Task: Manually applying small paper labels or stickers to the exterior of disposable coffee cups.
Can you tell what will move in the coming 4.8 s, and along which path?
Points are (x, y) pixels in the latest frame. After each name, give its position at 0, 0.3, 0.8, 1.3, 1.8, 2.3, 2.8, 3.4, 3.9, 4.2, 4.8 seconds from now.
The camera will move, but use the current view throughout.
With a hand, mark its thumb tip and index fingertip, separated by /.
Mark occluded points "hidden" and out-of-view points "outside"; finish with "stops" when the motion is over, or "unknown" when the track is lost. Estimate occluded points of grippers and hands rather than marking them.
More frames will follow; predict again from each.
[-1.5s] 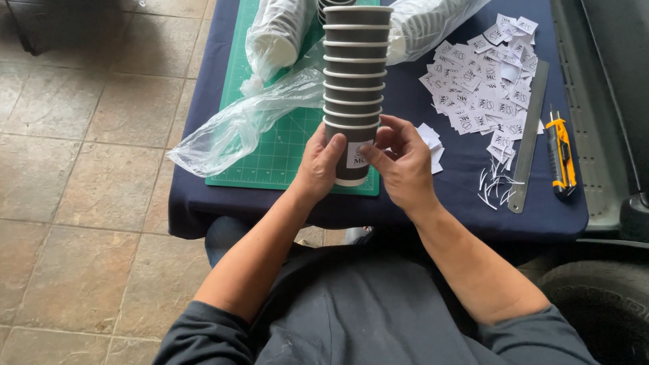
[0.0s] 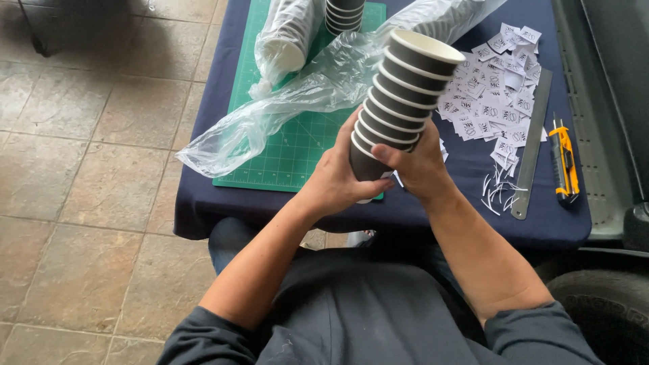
stack of black paper cups: (401, 106) (484, 75) (359, 169) (340, 91) (337, 77) (348, 80) stops
black paper cup: (369, 167) (365, 184) (302, 70) (342, 59) (337, 46) (353, 46) stops
black paper cup: hidden (426, 125) (379, 222) (360, 178) (340, 132) stops
small white logo sticker: hidden (375, 196) (314, 67) hidden hidden hidden hidden hidden hidden hidden hidden
small white logo sticker: hidden hidden hidden hidden hidden hidden (505, 70) (384, 144) (381, 149) (374, 144) (378, 144)
left hand: (398, 190)/(365, 104) (375, 205)/(366, 134) (295, 62)/(283, 35) (349, 103)/(316, 25) (347, 95)/(302, 23) (322, 136)/(294, 100) (333, 155)/(339, 147) (368, 150)/(368, 152) (368, 152)/(369, 151) (370, 156)/(372, 151) (374, 154)/(372, 150)
right hand: (366, 148)/(386, 100) (473, 104)/(438, 70) (361, 208)/(352, 162) (328, 157)/(362, 94) (458, 68)/(451, 56) (486, 90)/(500, 73) (506, 62)/(506, 58) (383, 140)/(387, 126) (370, 157)/(375, 146) stops

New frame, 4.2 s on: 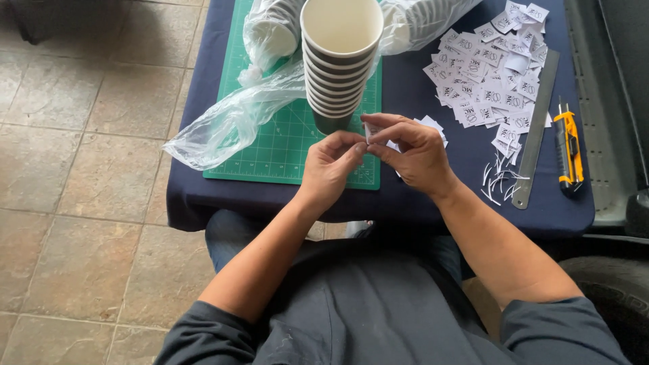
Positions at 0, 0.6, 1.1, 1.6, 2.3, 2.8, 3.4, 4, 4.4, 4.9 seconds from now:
black paper cup: (342, 30) (342, 30) (342, 30) (342, 30) (342, 30) (342, 30) (342, 30) (342, 30) (342, 30) (339, 2)
small white logo sticker: (368, 134) (372, 134) (375, 134) (376, 134) (374, 135) (369, 133) (442, 92) (395, 109) (406, 109) (429, 55)
left hand: (364, 146)/(366, 141) (369, 145)/(366, 140) (369, 144)/(367, 140) (367, 148)/(365, 144) (368, 149)/(368, 142) (367, 148)/(367, 143) (386, 134)/(385, 138) (382, 137)/(390, 113) (348, 142)/(354, 126) (362, 123)/(343, 86)
right hand: (363, 150)/(366, 141) (367, 150)/(367, 141) (371, 148)/(369, 143) (371, 148)/(368, 146) (370, 149)/(369, 145) (366, 154)/(370, 143) (465, 94)/(459, 94) (408, 121)/(404, 115) (416, 115)/(415, 114) (413, 122)/(432, 71)

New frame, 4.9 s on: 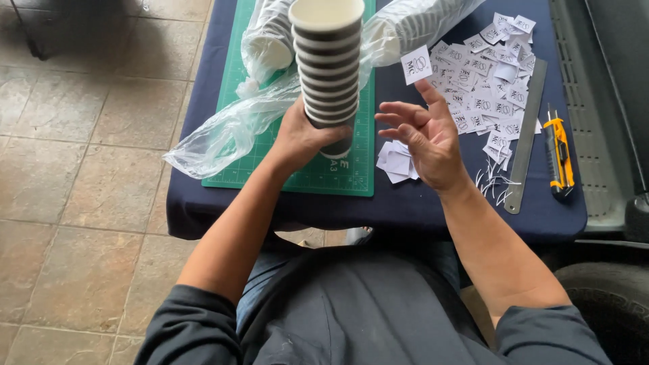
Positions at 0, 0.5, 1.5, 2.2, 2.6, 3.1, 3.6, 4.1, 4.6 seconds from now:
stack of black paper cups: (329, 73) (332, 75) (334, 75) (338, 77) (343, 78) (341, 80) (344, 79) (382, 67) (426, 73)
black paper cup: (327, 17) hidden hidden hidden hidden hidden hidden outside hidden
black paper cup: (335, 139) (338, 134) (337, 135) (339, 139) (343, 142) (338, 143) (345, 143) (358, 140) (284, 68)
small white logo sticker: (416, 65) (391, 82) (345, 135) (343, 139) (343, 143) (337, 143) (349, 144) (372, 143) (297, 68)
left hand: (354, 130)/(335, 95) (332, 105)/(343, 91) (323, 103)/(336, 107) (322, 104)/(338, 110) (324, 105)/(341, 99) (320, 103)/(352, 107) (363, 137)/(352, 112) (374, 153)/(362, 118) (303, 80)/(299, 59)
right hand: (403, 128)/(420, 79) (387, 135)/(398, 91) (355, 135)/(356, 141) (341, 138)/(360, 131) (326, 130)/(355, 105) (334, 147)/(347, 108) (349, 102)/(359, 95) (354, 106)/(366, 70) (400, 112)/(394, 81)

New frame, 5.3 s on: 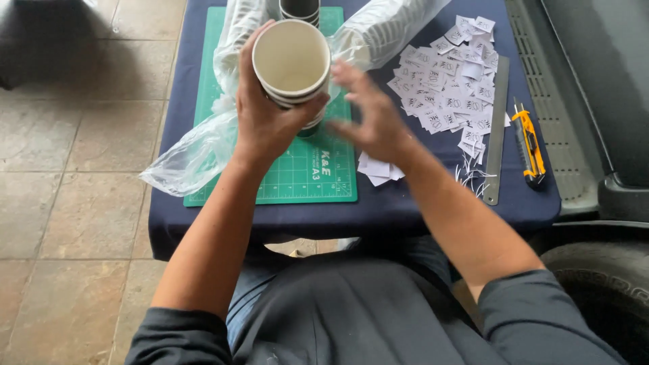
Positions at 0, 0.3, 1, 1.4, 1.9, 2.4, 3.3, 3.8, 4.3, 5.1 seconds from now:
stack of black paper cups: (296, 81) (291, 69) stops
black paper cup: (291, 63) (284, 30) (291, 32) stops
black paper cup: (322, 131) (301, 126) stops
small white logo sticker: hidden hidden hidden hidden (370, 107) (345, 140) (350, 127) (348, 129) stops
left hand: (324, 95)/(267, 27) (307, 76)/(256, 26) (305, 148)/(304, 136) (322, 157)/(327, 152) (324, 158)/(326, 156) (332, 149)/(330, 146) (339, 142)/(342, 138) stops
right hand: (324, 121)/(330, 70) (436, 52)/(449, 40) (441, 69)/(458, 62) (453, 66)/(457, 61) (373, 103)/(365, 87) (346, 143)/(350, 123) (344, 140)/(345, 135) (343, 142)/(343, 139) stops

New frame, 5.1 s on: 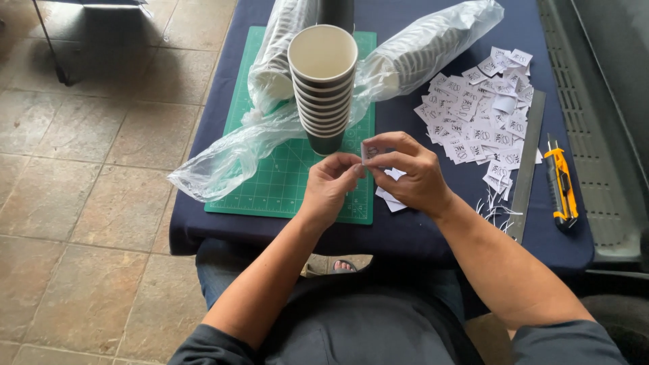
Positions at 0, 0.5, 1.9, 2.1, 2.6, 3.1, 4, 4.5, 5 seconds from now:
stack of black paper cups: (323, 90) (323, 90) (323, 90) (323, 90) (341, 95) (355, 100) (330, 98) stops
black paper cup: (322, 58) (322, 58) (322, 58) (322, 58) (343, 67) (358, 38) hidden hidden hidden
black paper cup: (324, 144) (324, 144) (324, 144) (324, 144) (336, 152) (352, 159) (337, 152) stops
small white logo sticker: (370, 153) (358, 159) (391, 143) (405, 123) (417, 80) (419, 81) (365, 154) (343, 155) (342, 153)
left hand: (362, 166)/(362, 162) (366, 169)/(365, 167) (373, 174)/(387, 152) (338, 157)/(341, 140) (352, 151)/(327, 106) (376, 154)/(354, 120) (330, 129)/(331, 120) (313, 129)/(324, 119) (315, 130)/(329, 122)
right hand: (368, 164)/(366, 164) (369, 168)/(367, 164) (398, 137)/(395, 137) (417, 121)/(414, 125) (397, 145)/(422, 90) (403, 147)/(423, 94) (378, 149)/(375, 153) (354, 152)/(353, 157) (347, 151)/(349, 156)

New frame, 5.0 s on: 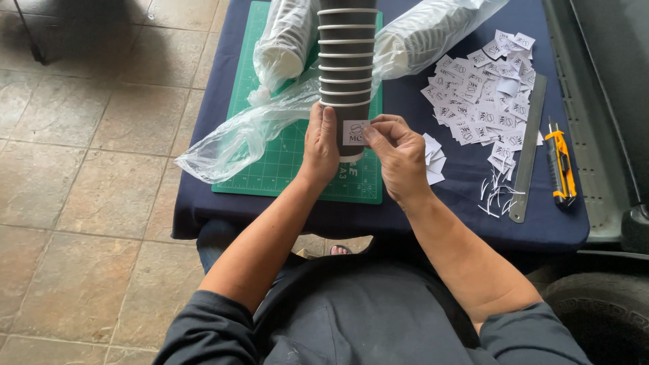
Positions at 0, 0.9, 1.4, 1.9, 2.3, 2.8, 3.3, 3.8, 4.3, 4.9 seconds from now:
stack of black paper cups: (346, 74) (347, 78) (378, 90) (394, 90) (393, 89) (391, 85) (390, 81) (392, 78) (424, 103) (354, 78)
black paper cup: hidden hidden (390, 26) (416, 32) (414, 34) (415, 30) (415, 26) (417, 21) (447, 27) hidden
black paper cup: (347, 132) (349, 135) (362, 148) (367, 146) (367, 144) (361, 142) (360, 141) (362, 140) (316, 78) (355, 45)
small white logo sticker: (356, 133) (352, 136) (369, 149) (374, 154) (371, 155) (369, 157) (365, 151) (369, 149) (322, 79) hidden
left hand: (329, 108)/(341, 101) (351, 112)/(351, 105) (396, 160)/(366, 99) (372, 139)/(354, 90) (382, 164)/(355, 88) (375, 139)/(353, 92) (381, 151)/(352, 92) (388, 154)/(351, 90) (308, 73)/(286, 44) (376, 92)/(326, 2)
right hand: (362, 130)/(363, 136) (355, 127)/(370, 108) (376, 111)/(381, 95) (357, 117)/(378, 87) (348, 119)/(378, 89) (347, 118)/(375, 90) (348, 118)/(379, 88) (352, 116)/(376, 87) (403, 144)/(399, 105) (331, 143)/(367, 102)

